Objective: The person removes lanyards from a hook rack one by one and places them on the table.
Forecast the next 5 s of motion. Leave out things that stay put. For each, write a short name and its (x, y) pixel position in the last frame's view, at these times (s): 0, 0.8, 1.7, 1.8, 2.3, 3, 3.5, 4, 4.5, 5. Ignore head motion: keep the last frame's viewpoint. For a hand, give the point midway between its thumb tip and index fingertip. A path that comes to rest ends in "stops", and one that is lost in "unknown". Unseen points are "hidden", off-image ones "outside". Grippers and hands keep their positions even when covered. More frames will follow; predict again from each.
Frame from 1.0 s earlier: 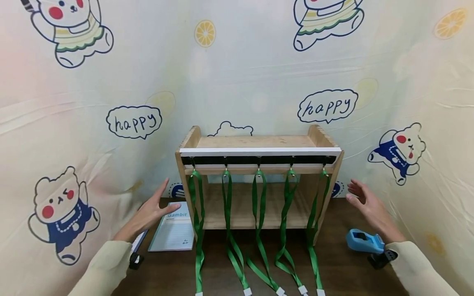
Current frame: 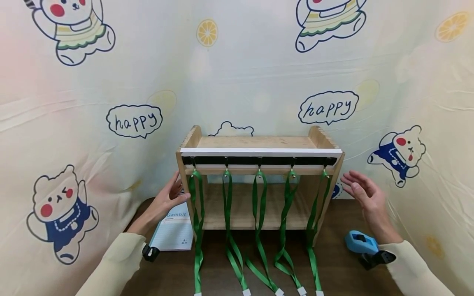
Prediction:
left hand: (178, 180) (187, 190) (188, 191) stops
right hand: (345, 177) (331, 179) (325, 180) (323, 181) (313, 182) (310, 180) (310, 179) (311, 178) (314, 180) (321, 181)

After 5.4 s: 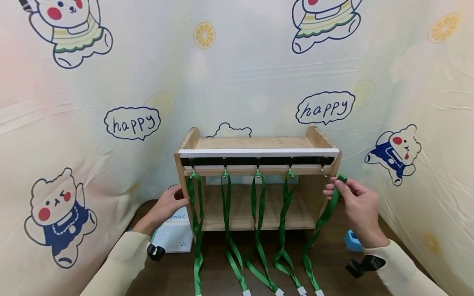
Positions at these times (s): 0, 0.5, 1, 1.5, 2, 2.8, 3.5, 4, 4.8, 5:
green lanyard with white clip: (316, 233) (320, 234) (323, 240) (323, 250) (321, 261) (315, 264) stops
right hand: (328, 180) (335, 184) (338, 193) (335, 204) (326, 221) (316, 237) (313, 244) (312, 242) (314, 237) (317, 233)

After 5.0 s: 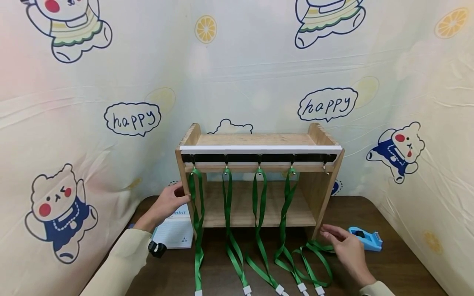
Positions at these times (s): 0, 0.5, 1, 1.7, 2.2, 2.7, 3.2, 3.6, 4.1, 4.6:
right hand: (317, 230) (327, 211) (340, 188) (331, 176) (316, 180) (293, 180) (283, 179) (276, 179) stops

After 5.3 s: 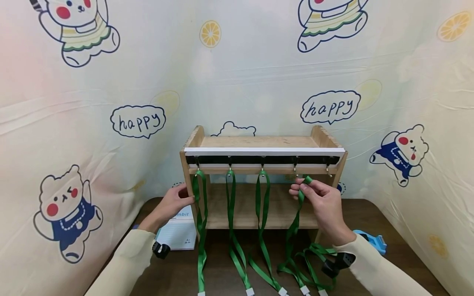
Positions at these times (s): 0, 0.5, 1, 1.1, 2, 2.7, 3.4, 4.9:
green lanyard with white clip: (293, 232) (294, 235) (295, 239) (295, 240) (295, 257) (292, 267) (290, 269) (289, 270)
right hand: (292, 183) (294, 187) (294, 192) (294, 193) (290, 213) (282, 230) (277, 239) (279, 245)

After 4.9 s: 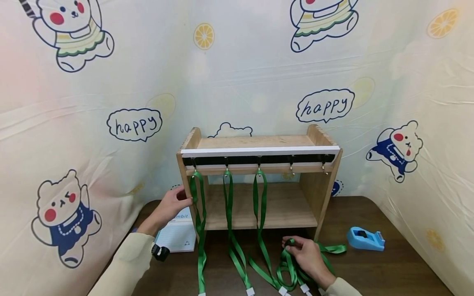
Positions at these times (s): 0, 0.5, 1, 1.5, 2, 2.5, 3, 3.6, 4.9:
right hand: (277, 244) (278, 242) (280, 238) (281, 235) (285, 228) (288, 220) (293, 207) (288, 191) (258, 181)

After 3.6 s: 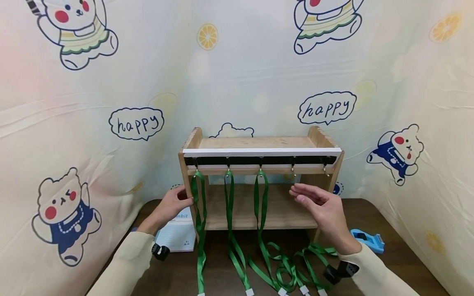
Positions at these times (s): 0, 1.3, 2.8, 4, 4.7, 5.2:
green lanyard with white clip: (259, 233) (259, 233) (258, 231) (260, 234) (264, 241) (263, 252)
right hand: (290, 192) (260, 181) (242, 182) (248, 184) (258, 192) (255, 208)

